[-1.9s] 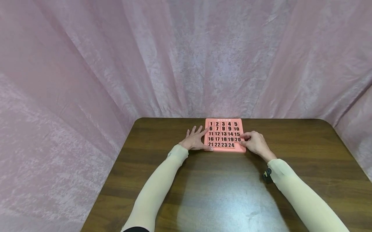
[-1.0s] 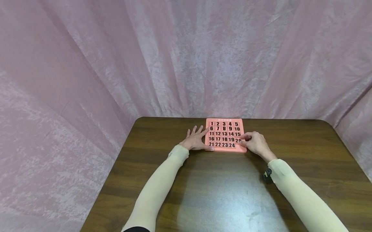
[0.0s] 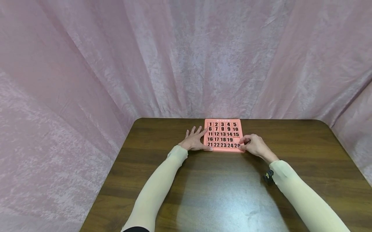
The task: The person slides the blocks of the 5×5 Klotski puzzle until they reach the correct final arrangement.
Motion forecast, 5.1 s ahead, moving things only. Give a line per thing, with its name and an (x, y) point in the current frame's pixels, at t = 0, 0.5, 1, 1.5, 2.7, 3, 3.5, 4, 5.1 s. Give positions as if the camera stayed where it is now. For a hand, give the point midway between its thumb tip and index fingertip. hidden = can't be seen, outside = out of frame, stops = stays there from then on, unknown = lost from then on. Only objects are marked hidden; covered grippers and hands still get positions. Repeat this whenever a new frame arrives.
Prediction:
right hand: (238, 146) (237, 146) (231, 139) (225, 138) (228, 138) (226, 138) (231, 138) (235, 132) (236, 140)

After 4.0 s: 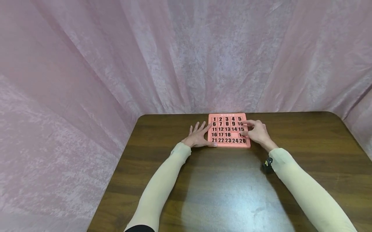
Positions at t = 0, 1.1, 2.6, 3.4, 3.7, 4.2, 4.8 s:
left hand: (212, 133) (227, 135) (233, 138) (229, 137) (230, 137) (234, 138) (232, 134)
right hand: (240, 128) (241, 136) stops

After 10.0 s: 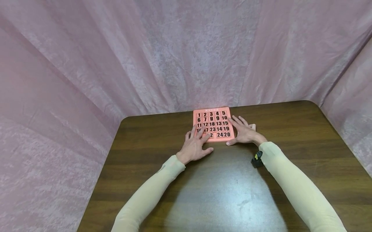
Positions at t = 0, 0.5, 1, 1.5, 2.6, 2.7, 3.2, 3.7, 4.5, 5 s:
left hand: (210, 140) (215, 141) (208, 136) (208, 138) (207, 141) (208, 140) (207, 128) (208, 129) (208, 134) (201, 130)

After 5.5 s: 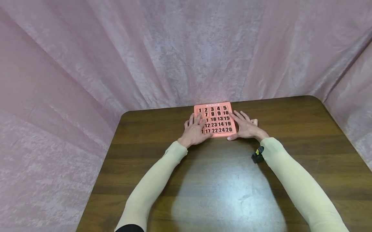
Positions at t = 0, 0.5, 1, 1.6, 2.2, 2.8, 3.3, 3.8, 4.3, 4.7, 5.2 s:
pink number tile 21: (202, 132) (202, 132) (202, 132) (202, 132) (202, 132) (201, 130) (201, 127) stops
left hand: (208, 125) (206, 127) (203, 131) (203, 127) (203, 126) (203, 136) (203, 133) (203, 130) (205, 131) (210, 134) (208, 134)

